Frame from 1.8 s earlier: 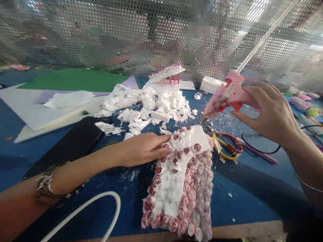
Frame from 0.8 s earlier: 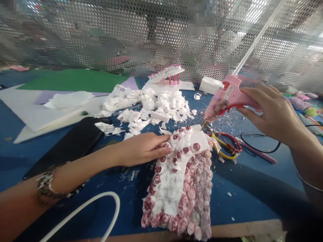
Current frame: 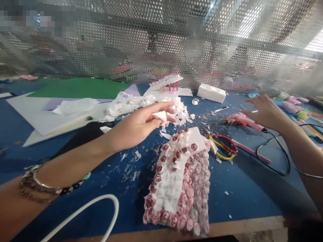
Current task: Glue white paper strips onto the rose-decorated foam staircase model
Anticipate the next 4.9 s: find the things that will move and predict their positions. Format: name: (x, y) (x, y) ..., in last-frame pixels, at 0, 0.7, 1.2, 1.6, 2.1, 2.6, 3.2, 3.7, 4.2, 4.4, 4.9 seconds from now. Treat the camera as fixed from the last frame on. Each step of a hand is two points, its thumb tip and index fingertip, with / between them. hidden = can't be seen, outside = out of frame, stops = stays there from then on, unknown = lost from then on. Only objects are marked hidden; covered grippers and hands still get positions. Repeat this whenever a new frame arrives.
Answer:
white paper strip: (160, 116) (199, 103) (197, 123) (194, 125) (192, 127) stops
left hand: (164, 119)/(175, 106) (202, 107)/(208, 103) (196, 119)/(188, 123) (191, 125)/(191, 127) (189, 125)/(189, 129) (189, 123)/(192, 127) (187, 128)/(185, 129) (188, 127)/(189, 130) (190, 124)/(191, 127) (189, 125)/(189, 129) (193, 127)/(186, 134)
right hand: (239, 113)/(243, 104) (203, 104)/(193, 104) (203, 122)/(199, 125) (199, 125)/(195, 126) (196, 128)/(192, 129) (197, 129)/(192, 130) (197, 127)/(194, 128) (196, 128)/(193, 129) (196, 127)/(194, 127) (195, 127)/(195, 127) (201, 123)/(198, 123)

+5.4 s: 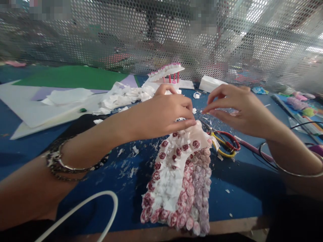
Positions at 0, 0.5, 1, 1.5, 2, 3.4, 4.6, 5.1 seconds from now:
white paper strip: hidden hidden (166, 130) (166, 130) (166, 132) (232, 100) (209, 114) (207, 114)
left hand: (196, 121)/(190, 128) (193, 119)/(191, 122) (185, 114)/(184, 115) (163, 130)/(167, 127) (164, 129)/(162, 132) (205, 109)/(205, 106) (199, 126)/(192, 125) (197, 133)/(194, 128)
right hand: (211, 113)/(203, 115) (215, 120)/(219, 121) unknown

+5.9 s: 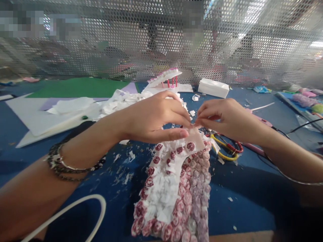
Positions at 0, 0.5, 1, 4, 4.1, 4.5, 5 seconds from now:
right hand: (197, 121)/(198, 128) (199, 124)/(199, 131) (202, 125)/(198, 127) (193, 127)/(191, 129) (194, 128)/(191, 129) (199, 127)/(197, 129) (202, 129)/(197, 132)

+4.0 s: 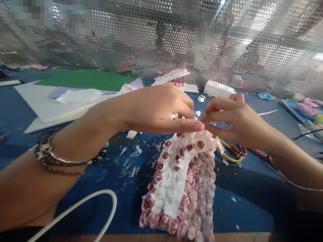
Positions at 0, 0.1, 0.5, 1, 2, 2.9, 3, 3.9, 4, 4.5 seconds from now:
right hand: (204, 126)/(201, 128) (204, 127)/(200, 128) (210, 127)/(206, 129) (214, 129)/(206, 131) (210, 132)/(212, 136) (217, 130)/(214, 138) (220, 125)/(219, 134) (208, 138)/(201, 141) (204, 141)/(197, 141) (206, 128)/(207, 133)

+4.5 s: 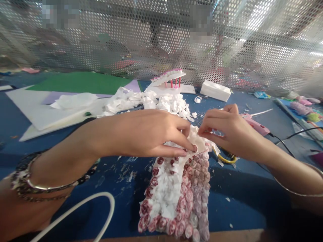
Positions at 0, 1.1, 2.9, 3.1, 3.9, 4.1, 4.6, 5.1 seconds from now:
pink hot glue gun: (253, 124) (253, 124) (253, 124) (250, 123) (251, 114) (241, 119) (236, 120) (234, 119)
left hand: (186, 153)/(191, 156) (200, 137)/(206, 134) (199, 134)/(196, 135) (194, 133)/(192, 134) (193, 131)/(191, 132) stops
right hand: (200, 133)/(202, 137) (236, 103)/(237, 106) (254, 130)/(261, 128) (251, 124)/(252, 118) (246, 132)/(259, 114) (238, 136)/(250, 118) (236, 138)/(246, 120) (235, 137)/(244, 120)

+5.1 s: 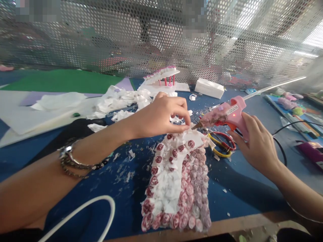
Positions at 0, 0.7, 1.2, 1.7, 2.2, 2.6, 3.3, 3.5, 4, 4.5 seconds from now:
pink hot glue gun: (229, 114) (237, 115) (243, 113) (254, 123) (256, 126) stops
left hand: (191, 128)/(186, 128) (196, 128)/(191, 131) (202, 125)/(195, 128) (188, 131)/(189, 132) (190, 132)/(190, 132) (189, 131)/(190, 132) (189, 132)/(190, 134) (189, 133)/(189, 134) (189, 134)/(191, 134) (189, 136)/(193, 136)
right hand: (229, 132)/(237, 115) (238, 132)/(246, 115) (244, 128)/(252, 115) (254, 124)/(263, 123) (207, 143)/(204, 142) (206, 140)/(205, 138) (206, 140)/(203, 137) (205, 139)/(205, 138) (210, 136)/(209, 136) (208, 134)/(206, 134)

